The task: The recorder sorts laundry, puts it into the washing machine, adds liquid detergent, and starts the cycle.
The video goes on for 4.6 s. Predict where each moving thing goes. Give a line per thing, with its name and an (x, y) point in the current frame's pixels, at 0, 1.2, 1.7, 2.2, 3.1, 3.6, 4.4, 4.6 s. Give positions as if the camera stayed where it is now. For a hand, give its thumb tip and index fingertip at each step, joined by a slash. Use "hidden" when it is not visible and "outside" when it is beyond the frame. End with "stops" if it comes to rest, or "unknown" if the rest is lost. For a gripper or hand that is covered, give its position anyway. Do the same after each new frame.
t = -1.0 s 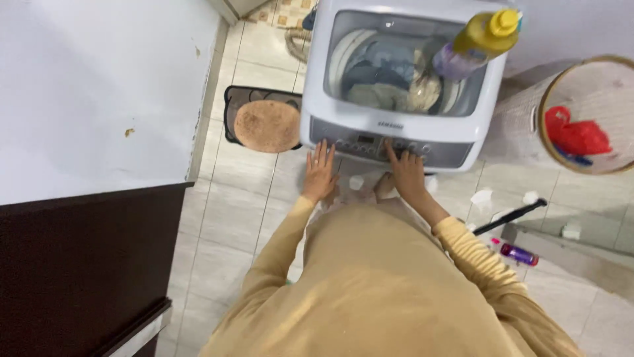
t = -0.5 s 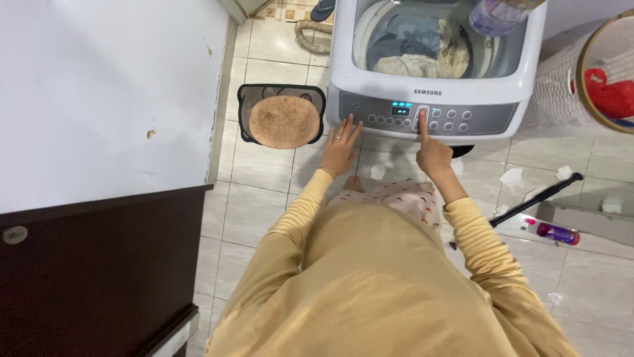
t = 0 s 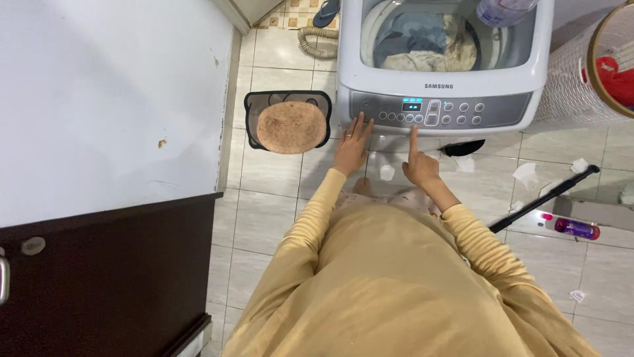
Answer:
right hand: (403, 166)/(418, 124) (396, 150)/(379, 114) (394, 150)/(380, 114) (428, 159)/(436, 114) (420, 164)/(434, 118) (423, 163)/(432, 119) (440, 167)/(432, 127) (442, 163)/(434, 127)

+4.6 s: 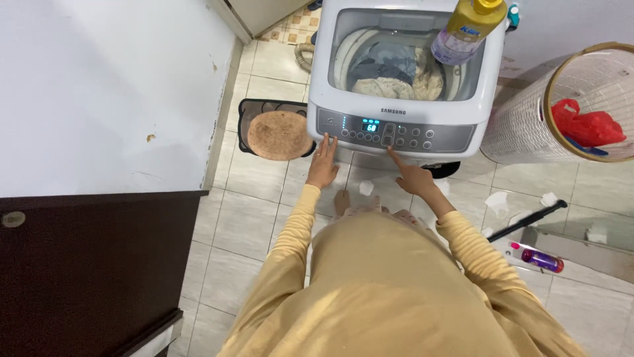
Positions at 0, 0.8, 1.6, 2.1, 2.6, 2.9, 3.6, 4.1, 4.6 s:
teal and white water tap handle: (513, 16) (513, 16) outside outside outside outside hidden hidden hidden
left hand: (338, 167)/(335, 136) (477, 104)/(489, 75) (516, 52)/(522, 31) (514, 52)/(522, 32) (512, 56)/(520, 38) (478, 94)/(487, 77) (262, 178)/(247, 155) (199, 143)/(179, 123) (155, 76)/(137, 57)
right hand: (397, 180)/(391, 146) (511, 108)/(519, 81) (510, 11)/(514, 19) (509, 9)/(511, 19) (527, 54)/(531, 49) (526, 95)/(527, 88) (311, 150)/(300, 133) (265, 106)/(258, 91) (235, 44)/(234, 26)

